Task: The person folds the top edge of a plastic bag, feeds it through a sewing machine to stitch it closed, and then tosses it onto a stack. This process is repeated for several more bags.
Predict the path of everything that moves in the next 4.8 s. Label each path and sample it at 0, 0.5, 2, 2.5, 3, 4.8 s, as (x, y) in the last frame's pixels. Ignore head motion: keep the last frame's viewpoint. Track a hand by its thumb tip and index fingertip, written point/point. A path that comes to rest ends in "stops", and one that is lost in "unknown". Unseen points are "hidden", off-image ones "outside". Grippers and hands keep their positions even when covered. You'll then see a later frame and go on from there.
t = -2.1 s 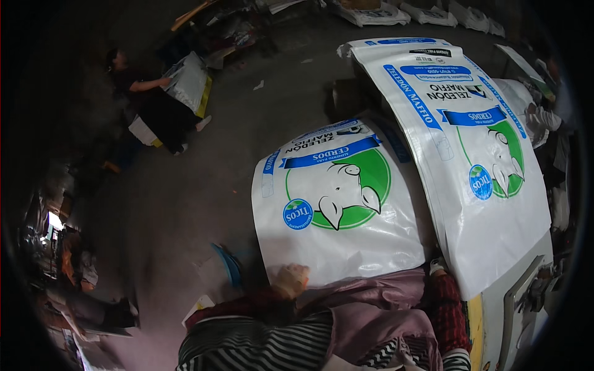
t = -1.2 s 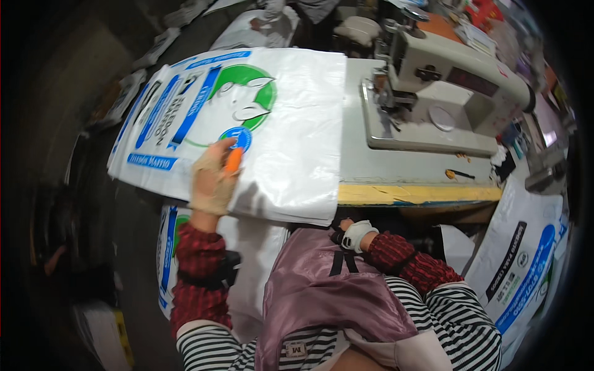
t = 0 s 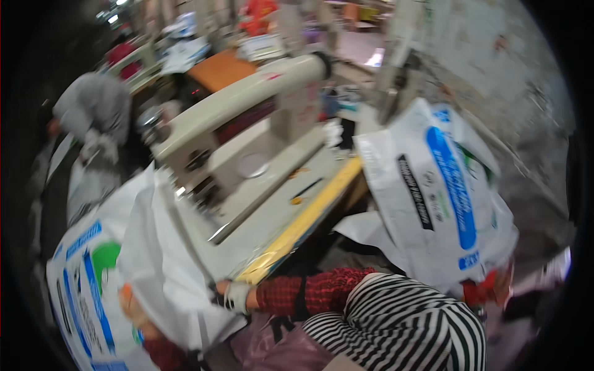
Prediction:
white printed plastic feed bag: (130, 274) (138, 286) (156, 263) (148, 264) (147, 253) (159, 263)
left hand: (135, 286)/(138, 278) (103, 345)/(106, 342) (195, 193)/(189, 188) (181, 202)/(176, 195) (177, 186)/(172, 178) (294, 339)/(300, 318)
right hand: (221, 293)/(222, 292) (206, 251)/(206, 244) (293, 289)/(279, 282) (337, 294)/(321, 282) (275, 275)/(259, 266) (247, 249)/(244, 229)

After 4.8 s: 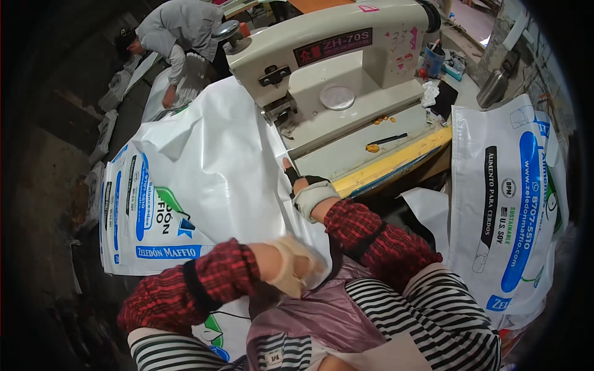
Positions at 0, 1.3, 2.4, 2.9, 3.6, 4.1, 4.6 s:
white printed plastic feed bag: (209, 181) (209, 190) (199, 173) (203, 186) (195, 174) (164, 163) (113, 212)
left hand: (299, 290)/(316, 271) (318, 290)/(316, 285) (277, 258)/(267, 245) (283, 301)/(279, 294) (298, 212)/(295, 213) (228, 138)/(225, 139) (118, 190)/(115, 184)
right hand: (297, 186)/(301, 165) (303, 204)/(299, 178) (286, 175)/(288, 158) (292, 188)/(289, 166) (291, 169)/(300, 164) (287, 159)/(292, 166) (160, 161)/(138, 128)

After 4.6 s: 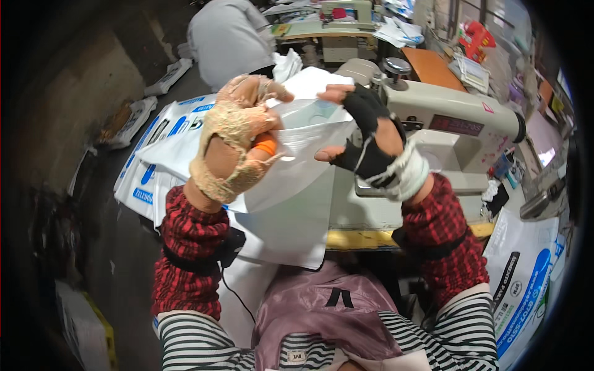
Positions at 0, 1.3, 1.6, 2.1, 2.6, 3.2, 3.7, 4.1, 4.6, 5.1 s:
white printed plastic feed bag: (251, 153) (204, 226) (142, 300) (181, 307) (193, 301) (191, 295) (200, 275) stops
white printed plastic feed bag: (278, 227) (278, 227) (278, 227) (278, 227) (278, 227) (278, 227) (278, 227) (278, 227) (278, 227) (242, 170)
left hand: (275, 137)/(280, 129) (63, 299)/(70, 294) outside/(119, 356) outside (225, 363)/(228, 368) (233, 366)/outside (255, 352)/(247, 341) (258, 335)/(258, 331) (312, 200)/(303, 184) (297, 178)/(294, 177)
right hand: (330, 140)/(332, 98) (350, 78)/(355, 69) (243, 189)/(247, 182) (298, 263)/(294, 255) (319, 253)/(317, 245) (318, 257)/(316, 249) (309, 271)/(313, 268) (307, 263)/(312, 261) (334, 280)/(333, 276) (341, 193)/(337, 192)

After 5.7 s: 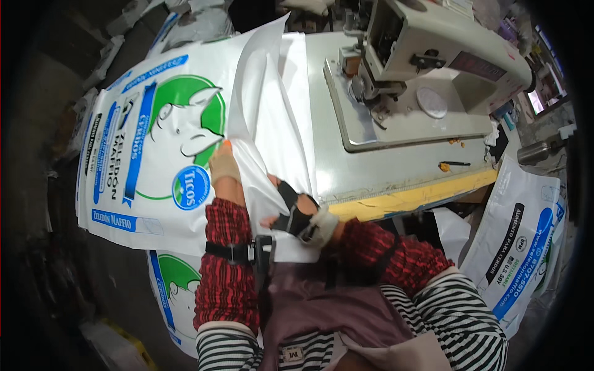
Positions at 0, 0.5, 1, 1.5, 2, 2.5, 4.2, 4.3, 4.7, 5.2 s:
white printed plastic feed bag: (190, 144) (191, 163) (174, 163) (202, 153) (198, 166) (176, 172) (242, 137) (246, 155) (236, 118) (245, 125)
left hand: (238, 146)/(241, 148) (187, 205)/(191, 214) (93, 220)/(88, 211) (162, 78)/(169, 85) (169, 77)/(170, 112) (270, 44)/(255, 47) (334, 253)/(322, 257) (359, 318)/(351, 305) (351, 264)/(344, 252) (349, 204)/(333, 187)
right hand: (276, 230)/(273, 202) (338, 181)/(353, 155) (309, 135)/(316, 114) (340, 135)/(345, 128) (334, 155)/(337, 141) (339, 217)/(336, 211) (372, 224)/(361, 217) (369, 227)/(355, 206) (357, 138)/(358, 148) (359, 189)/(360, 177)

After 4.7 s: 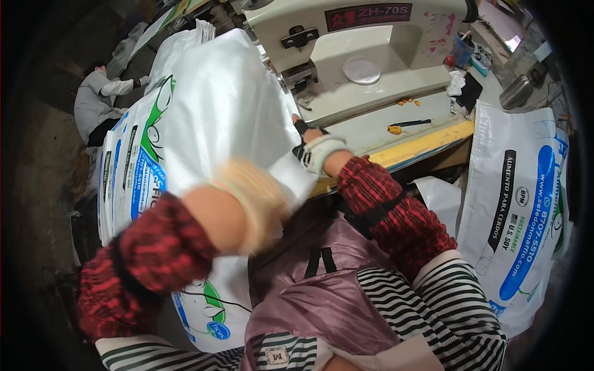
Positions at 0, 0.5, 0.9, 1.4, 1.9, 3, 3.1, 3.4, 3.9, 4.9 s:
white printed plastic feed bag: (200, 139) (208, 142) (214, 167) (213, 158) (213, 158) (201, 152) (201, 152) (205, 164) (182, 125) (123, 191)
left hand: (264, 229)/(259, 220) (244, 179)/(230, 168) (321, 293)/(321, 277) (289, 275)/(283, 263) (321, 259)/(317, 247) (280, 248)/(282, 242) (288, 257)/(291, 249) (316, 261)/(316, 250) (282, 139)/(276, 133) (172, 236)/(163, 228)
right hand: (288, 128)/(302, 136) (296, 170)/(303, 160) (327, 211)/(310, 198) (307, 185)/(309, 168) (318, 197)/(312, 182) (303, 162)/(306, 146) (301, 161)/(305, 148) (298, 163)/(297, 132) (317, 138)/(310, 125) (172, 112)/(179, 94)

